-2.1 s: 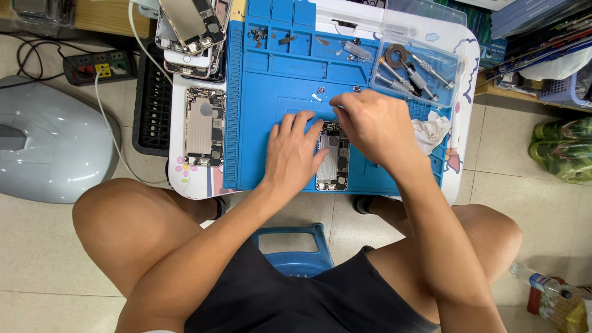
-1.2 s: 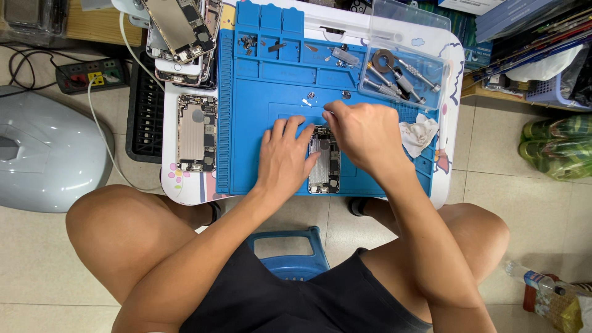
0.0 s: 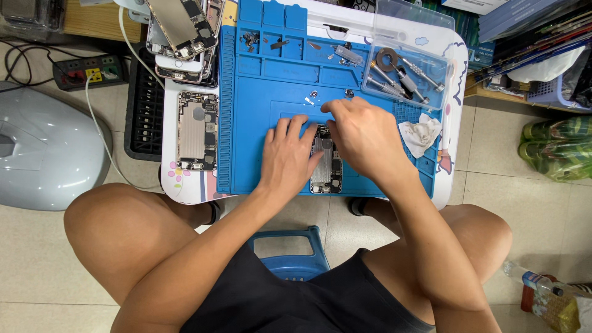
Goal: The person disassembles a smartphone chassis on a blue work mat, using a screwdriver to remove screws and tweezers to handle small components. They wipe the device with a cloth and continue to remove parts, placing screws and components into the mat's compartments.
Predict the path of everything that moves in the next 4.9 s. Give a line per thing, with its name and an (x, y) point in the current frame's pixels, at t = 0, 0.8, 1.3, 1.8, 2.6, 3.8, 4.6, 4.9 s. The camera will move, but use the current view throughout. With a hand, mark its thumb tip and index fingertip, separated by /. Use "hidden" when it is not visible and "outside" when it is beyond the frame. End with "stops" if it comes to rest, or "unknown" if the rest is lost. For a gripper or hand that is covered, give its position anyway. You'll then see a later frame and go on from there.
light blue precision screwdriver: hidden hidden (375, 128) (454, 155) (409, 122) (425, 109) stops
left hand: (319, 153)/(314, 128) (319, 153)/(313, 126) (318, 152)/(319, 127) (323, 151)/(319, 129) (318, 122)/(318, 122) (319, 90)/(322, 88) (325, 82)/(320, 88) (330, 83)/(328, 78)
right hand: (331, 120)/(329, 112) (331, 118)/(334, 114) (374, 129)/(374, 117) (445, 141)/(451, 146) (397, 110)/(397, 117) (419, 98)/(404, 98) (415, 100)/(400, 100) (414, 100)/(400, 99)

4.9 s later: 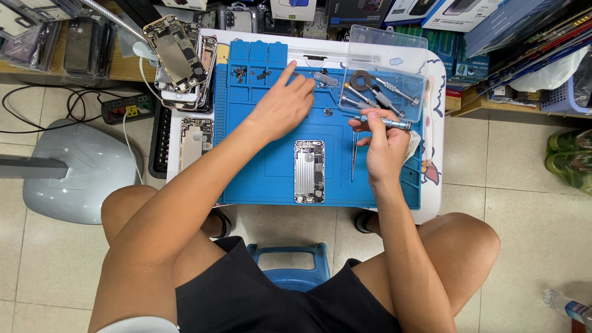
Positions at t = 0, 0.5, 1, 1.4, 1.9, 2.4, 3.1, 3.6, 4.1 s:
open smartphone chassis: (310, 172) (310, 172) (310, 172) (310, 172) (310, 172) (310, 172) (312, 159) (311, 159) (290, 155)
light blue precision screwdriver: (380, 121) (356, 130) (348, 138) (345, 141) (346, 141) (347, 139) (376, 128) (357, 131) (338, 140)
left hand: (305, 104)/(305, 100) (291, 136)/(300, 139) (302, 144)/(310, 148) (300, 142)/(308, 146) (304, 141)/(312, 143) (292, 139)/(308, 138) (306, 188)/(315, 167) (314, 176)/(320, 154) (298, 177)/(302, 153)
right hand: (372, 113)/(361, 113) (339, 123)/(339, 128) (331, 132)/(333, 136) (328, 137)/(331, 140) (328, 136)/(332, 140) (328, 136)/(333, 139) (358, 119)/(361, 123) (346, 121)/(344, 129) (321, 132)/(329, 139)

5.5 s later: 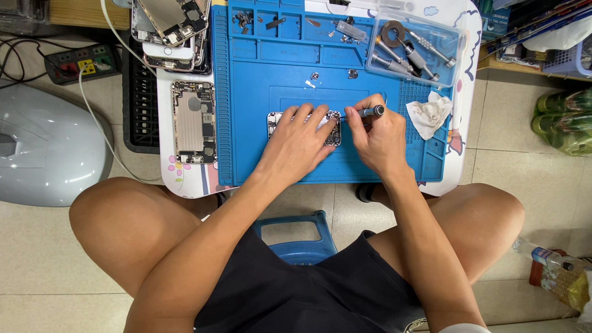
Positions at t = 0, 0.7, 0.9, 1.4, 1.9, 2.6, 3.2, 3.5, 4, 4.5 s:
light blue precision screwdriver: (364, 113) (365, 112) (364, 113) (364, 114) (350, 116) (347, 112) (345, 112) (343, 112) (347, 107) (348, 108)
right hand: (348, 108)/(356, 113) (348, 107)/(356, 112) (347, 108)/(356, 113) (343, 109)/(355, 90) (356, 104)/(349, 96) (352, 107)/(348, 99) (346, 106)/(349, 102) (350, 105)/(355, 111) (349, 104)/(353, 105) (350, 105)/(349, 102)

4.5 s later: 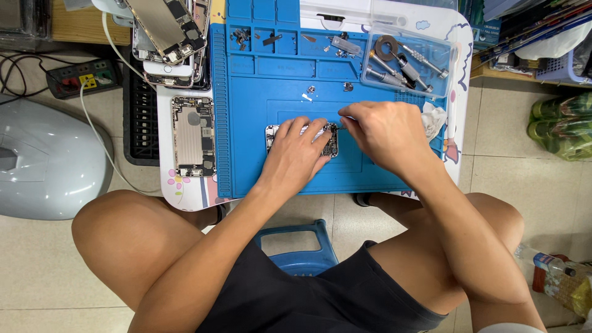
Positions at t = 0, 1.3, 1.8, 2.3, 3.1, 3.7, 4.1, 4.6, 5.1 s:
open smartphone chassis: (302, 141) (303, 141) (304, 138) (303, 139) (318, 148) (326, 163) stops
light blue precision screwdriver: (346, 120) (415, 105) (422, 78) (408, 73) stops
metal tweezers: hidden (378, 134) (378, 134) (378, 134) (381, 119) (383, 114) (390, 98) (368, 92) (347, 92)
left hand: (326, 157)/(328, 135) (330, 157)/(330, 134) (334, 156)/(332, 135) (333, 157)/(332, 135) (325, 162)/(334, 127) (318, 141)/(320, 123) (323, 145)/(319, 126) (322, 146)/(318, 130) (311, 136)/(315, 135)
right hand: (348, 118)/(347, 114) (406, 106)/(406, 100) (424, 88)/(428, 79) (410, 82)/(412, 73) (380, 125)/(387, 130) (393, 119)/(391, 107) (377, 101)/(371, 100) (353, 96)/(349, 91) (333, 95)/(332, 88)

